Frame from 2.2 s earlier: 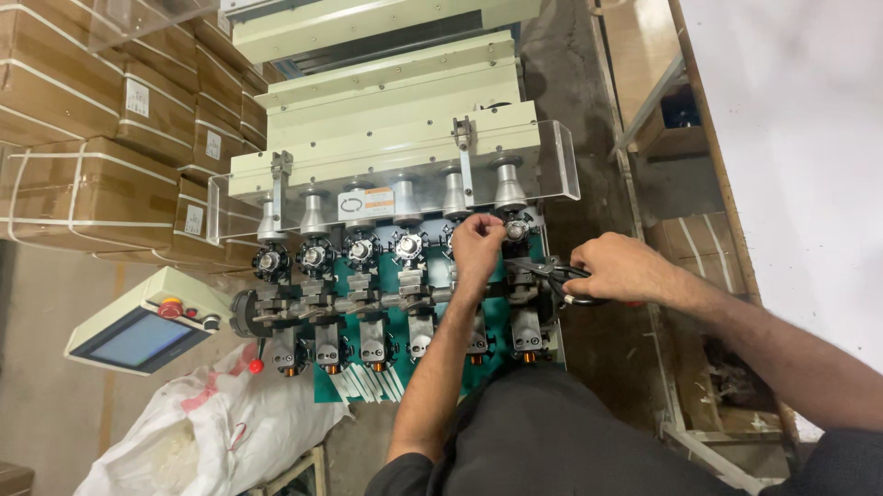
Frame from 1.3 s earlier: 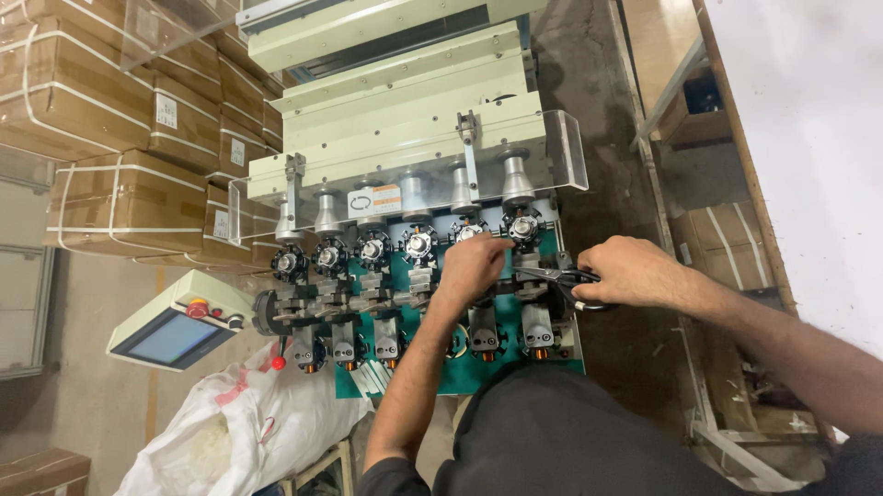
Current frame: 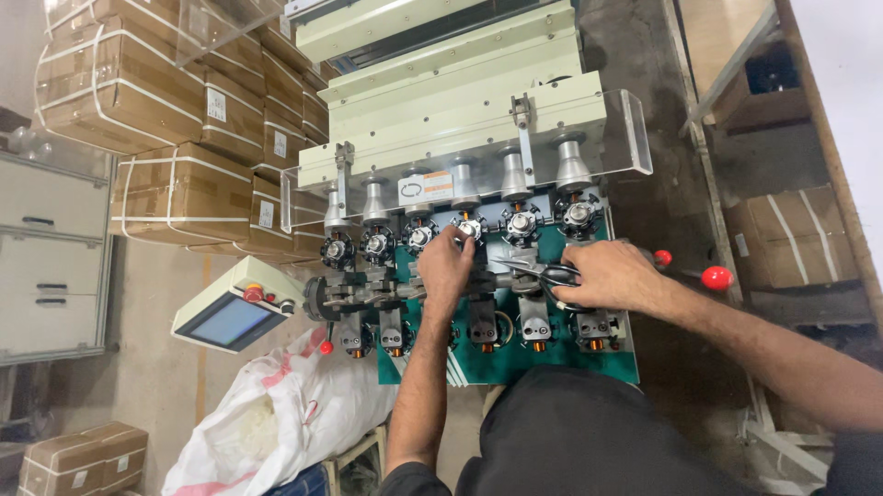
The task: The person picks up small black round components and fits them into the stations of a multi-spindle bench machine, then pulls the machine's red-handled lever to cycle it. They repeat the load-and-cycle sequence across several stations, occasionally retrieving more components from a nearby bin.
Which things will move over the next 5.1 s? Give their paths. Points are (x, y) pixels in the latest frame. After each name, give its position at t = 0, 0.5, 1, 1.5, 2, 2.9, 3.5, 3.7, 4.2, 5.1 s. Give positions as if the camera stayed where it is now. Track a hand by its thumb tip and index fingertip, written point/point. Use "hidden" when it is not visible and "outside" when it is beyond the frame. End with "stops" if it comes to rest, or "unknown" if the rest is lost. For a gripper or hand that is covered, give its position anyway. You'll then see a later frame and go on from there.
black-handled scissors: (546, 274) (500, 280) (507, 280) (444, 284) (493, 306) (555, 320) (408, 285) (396, 283) (414, 302) (352, 291)
left hand: (476, 243)/(468, 240) (461, 220)/(463, 218) (452, 254)/(450, 247) (428, 234)/(429, 231) (413, 268)/(419, 256) (504, 253)/(511, 229) (383, 252)/(378, 259) (388, 255)/(389, 257) (375, 265)/(377, 258) (352, 259)/(352, 256)
right hand: (559, 294)/(574, 274) (516, 296)/(533, 280) (522, 296)/(537, 278) (459, 297)/(474, 280) (508, 320)/(521, 301) (570, 338)/(580, 322) (430, 301)/(448, 278) (414, 300)/(435, 282) (433, 317)/(450, 300) (370, 302)/(388, 288)

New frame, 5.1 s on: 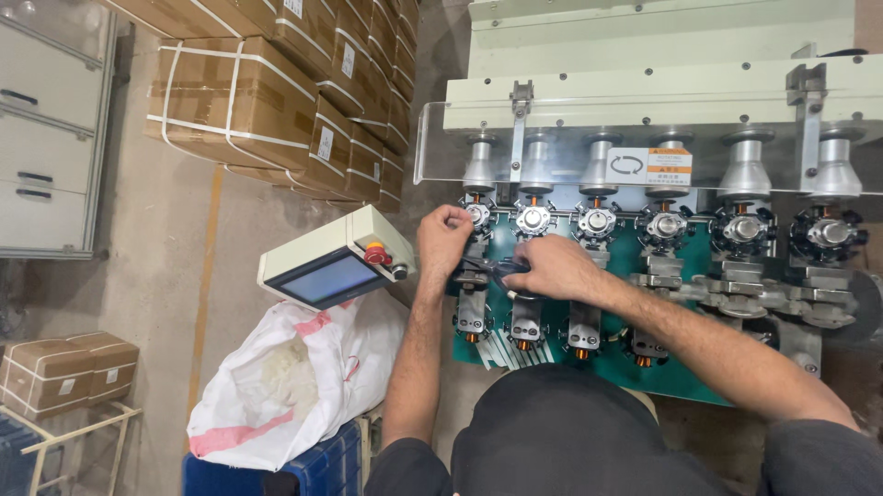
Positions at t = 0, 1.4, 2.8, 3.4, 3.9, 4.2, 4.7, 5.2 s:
black-handled scissors: (499, 270) (683, 378) (670, 355) stops
round black stator with copper coil: (472, 329) (472, 329) (472, 329) (472, 329) (478, 341) (493, 368) (524, 403) (519, 381)
left hand: (469, 222)/(467, 218) outside outside (443, 322)/(452, 313) (483, 307)/(482, 294) (508, 363)/(500, 348) (529, 374)/(531, 368) (524, 354)/(521, 346)
right hand: (508, 284)/(523, 268) (662, 374)/(684, 365) (652, 341)/(680, 323) (509, 367)/(513, 366) (497, 305)/(476, 328) (511, 337)/(511, 350) (532, 361)/(528, 350) (532, 385)/(532, 382)

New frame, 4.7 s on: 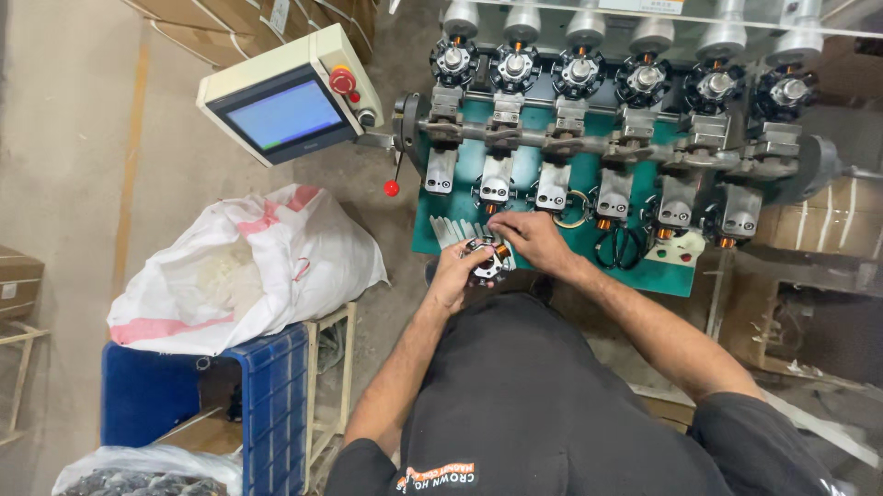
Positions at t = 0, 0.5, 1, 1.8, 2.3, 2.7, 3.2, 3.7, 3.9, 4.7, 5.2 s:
round black stator with copper coil: (487, 260) (487, 231) (452, 258) (470, 263) (512, 263) (520, 244) (538, 228) stops
round black stator with copper coil: (493, 198) (493, 198) (493, 198) (493, 198) (493, 198) (493, 198) (496, 204) (504, 243) (490, 226) (497, 229) (453, 264)
white tape strip: hidden hidden (510, 256) (490, 256) (510, 262) hidden hidden hidden hidden hidden hidden
left hand: (490, 248)/(492, 245) (489, 221)/(486, 217) (454, 254)/(455, 251) (478, 262)/(482, 241) (513, 279)/(507, 231) (467, 252)/(471, 251) (488, 165)/(502, 166) (504, 251)/(506, 232) (497, 222)/(491, 215) (503, 215)/(503, 211) (459, 261)/(460, 259)
right hand: (496, 230)/(493, 221) (496, 242)/(497, 239) (515, 271)/(516, 278) (509, 261)/(515, 264) (532, 279)/(529, 252) (527, 244)/(534, 243) (526, 187)/(496, 203) (516, 225)/(507, 239) (536, 248)/(533, 243) (519, 248)/(516, 241) (504, 264)/(501, 269)

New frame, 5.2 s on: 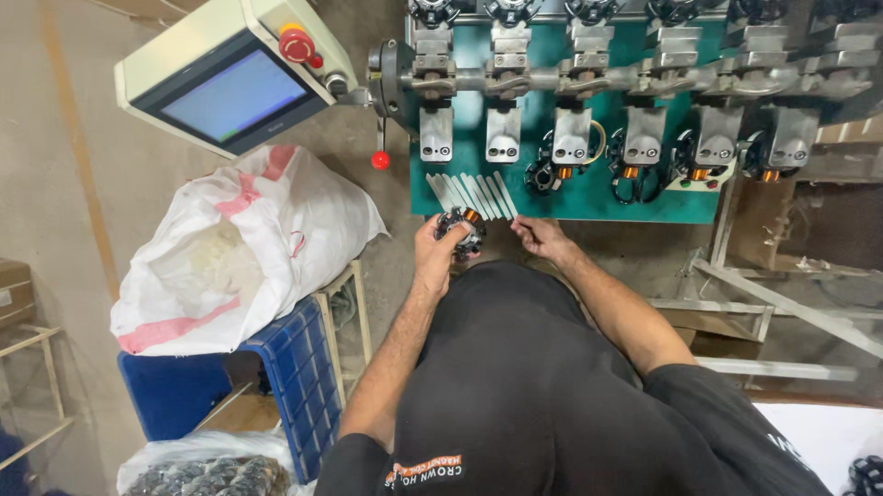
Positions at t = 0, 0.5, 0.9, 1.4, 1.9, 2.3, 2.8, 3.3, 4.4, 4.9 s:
round black stator with copper coil: (461, 233) (466, 234) (508, 218) (504, 239) (564, 177) (564, 174) (563, 169) stops
round black stator with copper coil: (567, 160) (567, 160) (567, 160) (567, 160) (567, 160) (567, 171) (556, 183) (517, 220) (444, 229) (461, 253)
white tape strip: (506, 198) (488, 215) (512, 192) hidden hidden hidden hidden hidden hidden hidden
white tape strip: hidden hidden hidden hidden hidden hidden hidden hidden (499, 199) (482, 219)
left hand: (465, 224)/(465, 221) (477, 234)/(464, 209) (497, 209)/(511, 188) (505, 240)/(516, 195) (443, 233)/(442, 229) (535, 139)/(544, 139) (552, 170)/(536, 148) (507, 188)/(507, 185) (448, 219)/(450, 214) (474, 237)/(457, 216)
right hand: (510, 210)/(508, 215) (505, 217)/(519, 225) (541, 172)/(544, 179) (522, 239)/(527, 226) (563, 180)/(564, 172) (606, 151)/(581, 154) (566, 141)/(550, 155) (536, 194)/(529, 188) (507, 210)/(505, 218) (496, 220)/(505, 224)

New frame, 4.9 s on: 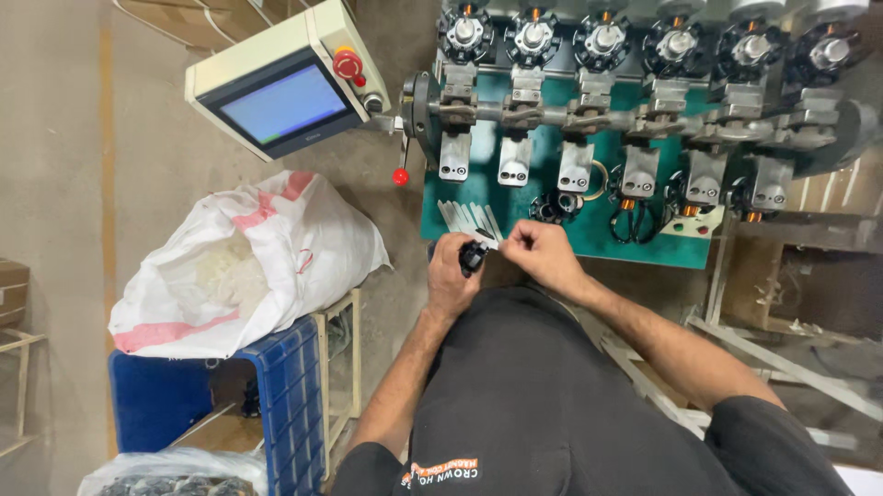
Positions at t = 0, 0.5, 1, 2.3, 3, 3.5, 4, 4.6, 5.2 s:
round black stator with copper coil: (546, 209) (546, 209) (546, 209) (633, 332) outside hidden hidden hidden hidden
round black stator with copper coil: (564, 204) (564, 204) (564, 204) (635, 330) outside hidden hidden hidden hidden
round black stator with copper coil: (472, 256) (577, 258) (559, 270) (685, 352) outside hidden hidden hidden hidden
round black stator with copper coil: (633, 193) (633, 193) (633, 193) (633, 193) (633, 193) (633, 193) (626, 196) (623, 197) (561, 231)
white tape strip: (488, 242) (537, 231) hidden hidden hidden hidden hidden hidden hidden
left hand: (481, 258)/(467, 235) (533, 250)/(528, 221) (528, 272)/(524, 266) (569, 260)/(567, 260) (663, 280)/(659, 280) (598, 257)/(595, 261) (593, 165)/(599, 164) (604, 162)/(613, 171) (555, 226)/(548, 212)
right hand: (502, 244)/(510, 250) (554, 241)/(556, 224) (533, 273)/(536, 273) (636, 315)/(623, 313) outside (736, 361)/(723, 365) (642, 184)/(609, 192) (630, 182)/(601, 191) (589, 235)/(583, 231)

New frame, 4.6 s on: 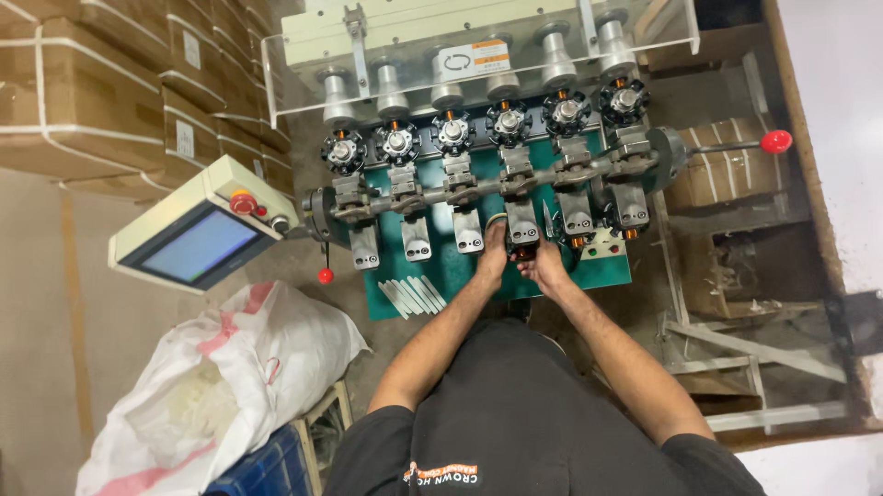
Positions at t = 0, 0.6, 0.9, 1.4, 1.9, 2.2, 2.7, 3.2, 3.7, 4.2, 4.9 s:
round black stator with copper coil: (523, 245) (465, 291) (481, 307) (448, 295) (440, 284) (441, 282) (391, 327) (403, 330) (434, 304) (443, 326) (453, 264)
white tape strip: hidden hidden hidden hidden hidden hidden (436, 300) (413, 306) (434, 288) hidden hidden
left hand: (504, 217)/(517, 222) (474, 285)/(466, 274) (482, 298)/(478, 285) (447, 287)/(439, 275) (409, 277)/(445, 271) (442, 277)/(441, 270) (392, 318)/(393, 315) (414, 335)/(394, 311) (426, 300)/(441, 279) (442, 318)/(452, 295) (504, 263)/(506, 261)
right hand: (533, 228)/(514, 241) (511, 284)/(507, 281) (471, 272)/(464, 266) (469, 280)/(460, 273) (447, 271)/(442, 264) (452, 307)/(450, 303) (443, 309)/(444, 317) (425, 302)/(432, 306) (453, 277)/(456, 279) (446, 314)/(452, 304) (538, 271)/(530, 274)

